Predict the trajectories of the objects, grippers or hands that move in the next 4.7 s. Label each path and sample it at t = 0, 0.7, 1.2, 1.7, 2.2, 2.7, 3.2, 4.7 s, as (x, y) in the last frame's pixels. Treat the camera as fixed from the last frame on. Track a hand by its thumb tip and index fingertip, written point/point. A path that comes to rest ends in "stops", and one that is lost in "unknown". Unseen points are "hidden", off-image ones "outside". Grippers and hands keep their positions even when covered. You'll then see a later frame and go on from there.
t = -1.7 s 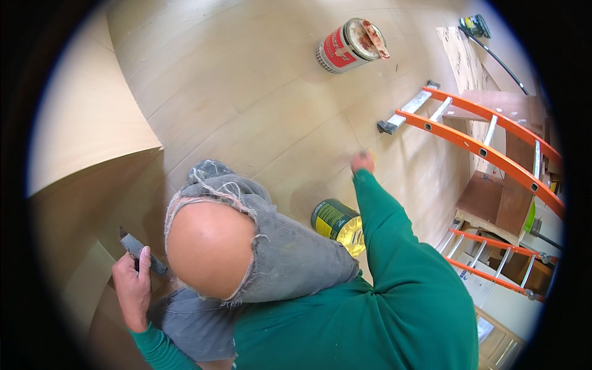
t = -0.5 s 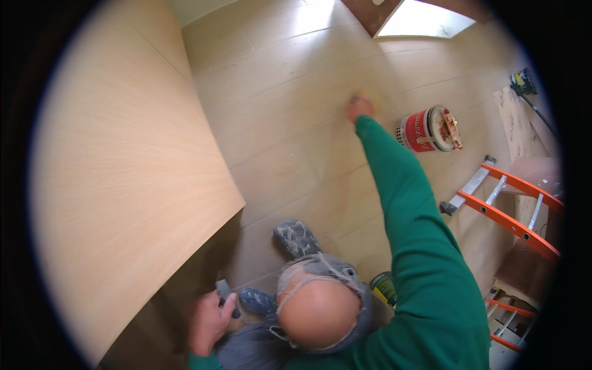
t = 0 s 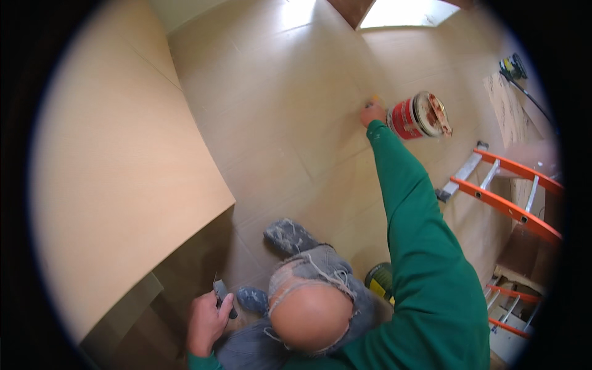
yellow-handled paintbrush: (376, 102) (285, 128) (234, 142) (327, 170) (281, 209) (253, 203) (281, 158) (248, 216)
gray utility knife: (224, 297) (237, 294) (239, 296) (233, 301) (232, 301) (233, 306) (239, 296) (242, 252)
left hand: (232, 297)/(225, 306) (246, 302)/(238, 307) (250, 302)/(237, 309) (242, 307)/(230, 314) (242, 307)/(231, 313) (243, 313)/(229, 320) (248, 307)/(236, 311) (278, 315)/(280, 311)
right hand: (355, 103)/(355, 100) (286, 128)/(282, 129) (239, 137)/(234, 136) (319, 163)/(313, 167) (275, 179)/(268, 181) (242, 172)/(238, 170) (295, 153)/(289, 152) (244, 257)/(250, 246)

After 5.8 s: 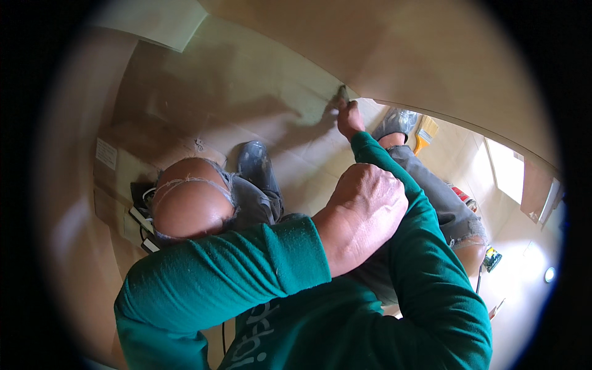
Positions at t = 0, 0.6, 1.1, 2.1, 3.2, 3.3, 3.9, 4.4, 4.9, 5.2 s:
gray utility knife: (344, 96) (343, 92) (331, 86) (357, 112) (348, 115) (358, 109) (356, 102) (361, 100) (361, 100) (366, 100)
left hand: (376, 204)/(373, 202) (384, 205)/(381, 196) (376, 207)/(372, 202) (368, 201)/(369, 194) (342, 171)/(333, 149) (354, 176)/(345, 154) (353, 179)/(348, 156) stops
right hand: (341, 99)/(348, 107) (346, 96)/(354, 102) (328, 91)/(339, 97) (352, 112)/(355, 121) (346, 118)/(342, 122) (356, 111)/(354, 116) (358, 108)/(359, 111) (362, 106)/(363, 109) stops

